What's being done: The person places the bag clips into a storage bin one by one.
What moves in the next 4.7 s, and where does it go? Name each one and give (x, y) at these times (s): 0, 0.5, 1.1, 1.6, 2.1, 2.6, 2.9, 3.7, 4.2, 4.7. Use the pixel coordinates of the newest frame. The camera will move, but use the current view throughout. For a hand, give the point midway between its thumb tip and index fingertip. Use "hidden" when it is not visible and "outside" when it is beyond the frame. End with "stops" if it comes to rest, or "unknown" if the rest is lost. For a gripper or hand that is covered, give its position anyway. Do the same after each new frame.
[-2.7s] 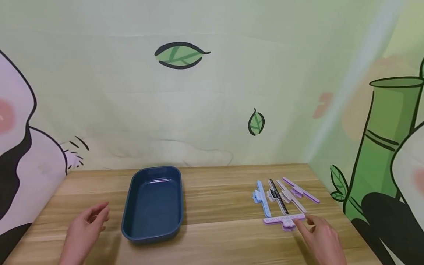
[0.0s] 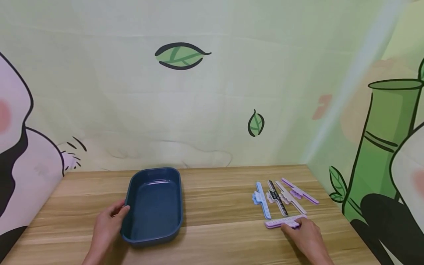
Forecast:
lilac plastic bag clip: (286, 221) (288, 219) (291, 211) (297, 200) (309, 179) (310, 175) (307, 176) (298, 177) (295, 176) (284, 176)
right hand: (279, 218) (281, 215) (286, 208) (293, 196) (303, 176) (304, 172) (302, 173) (294, 172) (291, 170) (281, 169)

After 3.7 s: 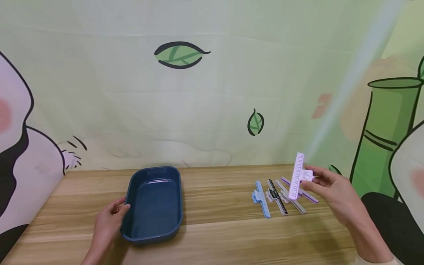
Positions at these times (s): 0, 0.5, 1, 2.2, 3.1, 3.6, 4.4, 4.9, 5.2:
lilac plastic bag clip: (297, 176) (294, 175) (283, 175) (250, 173) (227, 174) (208, 174) (184, 178) (165, 180) (155, 181)
right hand: (293, 170) (290, 169) (280, 168) (249, 166) (228, 168) (210, 168) (187, 171) (170, 173) (162, 173)

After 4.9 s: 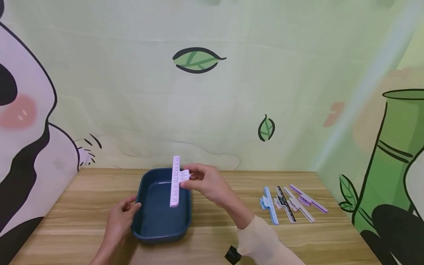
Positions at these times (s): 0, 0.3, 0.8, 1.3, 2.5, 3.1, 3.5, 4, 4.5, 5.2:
lilac plastic bag clip: (176, 180) (167, 181) (159, 180) (156, 181) (152, 198) (150, 202) (150, 204) (151, 206) stops
right hand: (182, 173) (174, 174) (166, 173) (162, 173) (155, 188) (152, 191) (152, 194) (152, 196) (152, 199) (157, 190)

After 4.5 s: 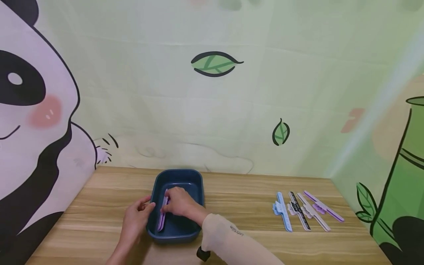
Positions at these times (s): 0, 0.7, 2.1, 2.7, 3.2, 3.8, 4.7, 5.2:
right hand: (165, 199) (170, 190) (225, 180) (265, 183) (295, 188) (320, 195) (320, 195) (314, 197)

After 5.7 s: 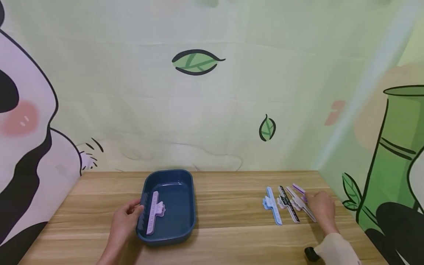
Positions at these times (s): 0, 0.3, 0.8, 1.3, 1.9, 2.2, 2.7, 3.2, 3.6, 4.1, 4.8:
lilac plastic bag clip: (309, 196) (309, 196) (309, 196) (309, 196) (304, 195) (304, 194) (309, 182) (316, 169) (323, 158) (329, 154) (324, 155)
right hand: (298, 194) (297, 194) (296, 194) (295, 191) (297, 193) (301, 193) (306, 184) (314, 168) (320, 159) (325, 155) (315, 154)

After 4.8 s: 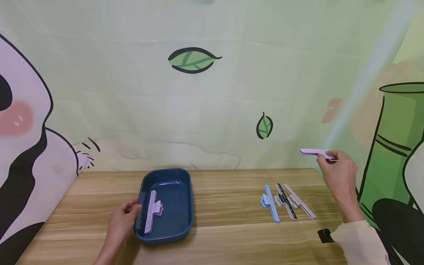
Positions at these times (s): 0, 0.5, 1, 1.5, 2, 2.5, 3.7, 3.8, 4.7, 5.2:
lilac plastic bag clip: (318, 152) (305, 152) (292, 153) (280, 156) (271, 160) (267, 163) (236, 170) (233, 171) (208, 183) (195, 189)
right hand: (312, 152) (299, 153) (287, 154) (276, 157) (268, 159) (263, 161) (236, 168) (232, 169) (208, 179) (196, 184)

